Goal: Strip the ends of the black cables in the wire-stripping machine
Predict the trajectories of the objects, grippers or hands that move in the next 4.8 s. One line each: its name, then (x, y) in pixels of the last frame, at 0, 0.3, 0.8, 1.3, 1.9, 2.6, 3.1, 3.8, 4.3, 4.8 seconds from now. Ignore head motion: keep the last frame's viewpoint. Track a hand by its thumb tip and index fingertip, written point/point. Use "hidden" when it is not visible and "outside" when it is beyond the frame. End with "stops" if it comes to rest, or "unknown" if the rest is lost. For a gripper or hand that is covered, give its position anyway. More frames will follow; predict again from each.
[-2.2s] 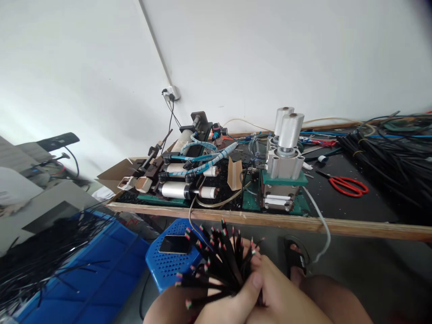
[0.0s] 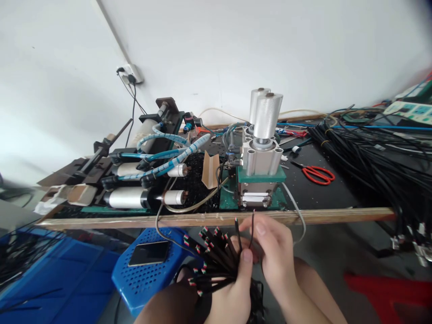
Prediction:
bundle of black cables: (221, 259) (226, 252) (233, 242) (233, 242) (230, 239) (230, 238) (230, 238) (205, 297) outside (139, 323)
left hand: (246, 250)/(247, 245) (248, 243)/(249, 236) (252, 228)/(254, 232) (255, 228)/(258, 239) (248, 226)/(253, 238) (250, 222)/(254, 231) (251, 227)/(250, 224) (233, 260)/(242, 261) (217, 297)/(229, 298) (175, 288)/(193, 297)
right hand: (251, 218)/(239, 235) (249, 215)/(251, 245) (251, 205)/(254, 231) (254, 205)/(256, 227) (253, 202)/(253, 225) (252, 201)/(254, 222) (252, 204)/(252, 226) (249, 237)/(259, 270) (216, 253)/(231, 284) (197, 276)/(213, 303)

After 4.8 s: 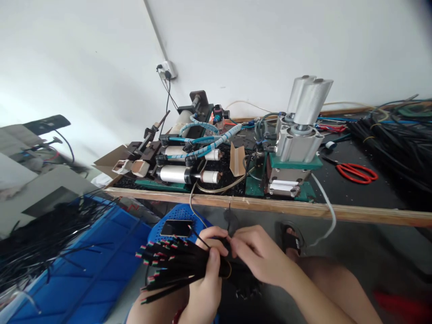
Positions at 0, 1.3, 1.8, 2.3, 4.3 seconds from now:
bundle of black cables: (184, 264) (198, 255) (202, 242) (240, 246) (260, 226)
left hand: (210, 245)/(222, 256) (232, 243)/(235, 248) (228, 232)/(235, 250) (261, 234)/(267, 230) unknown
right hand: (226, 241)/(239, 265) (222, 273)/(209, 263) (245, 251)/(246, 264) (265, 211)/(260, 236) (279, 192)/(280, 213)

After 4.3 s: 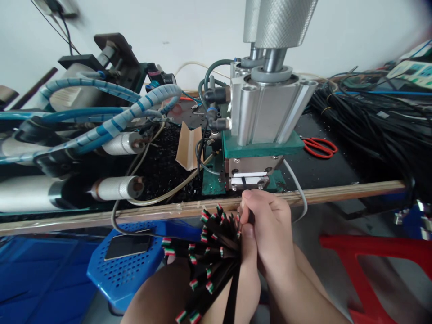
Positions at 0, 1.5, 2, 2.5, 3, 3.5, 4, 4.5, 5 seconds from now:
bundle of black cables: (217, 255) outside outside (209, 305) (218, 298) (256, 278) (221, 250) (214, 275) (208, 282)
red-handled scissors: (316, 147) (316, 147) (316, 147) (316, 147) (316, 147) (316, 147) (316, 147) (313, 143) (315, 315)
right hand: (242, 193)/(246, 225) (227, 264)/(237, 308) (222, 248)/(214, 280) (252, 248)/(258, 279) outside (281, 276)/(303, 307) (315, 221)/(295, 216) (312, 141)/(317, 137) (289, 293)/(295, 305)

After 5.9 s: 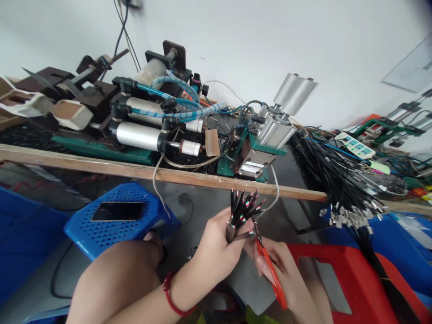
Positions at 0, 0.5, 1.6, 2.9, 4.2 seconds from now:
bundle of black cables: (240, 214) (240, 217) (240, 217) (222, 215) hidden
red-handled scissors: (267, 263) (264, 262) (261, 261) (286, 166) (286, 166)
left hand: (250, 221)/(249, 233) (246, 223)/(248, 233) (245, 223)/(249, 233) (241, 215)/(241, 220) unknown
right hand: (255, 254)/(262, 268) (241, 272)/(263, 280) (252, 253)/(260, 275) (278, 197)/(271, 196) unknown

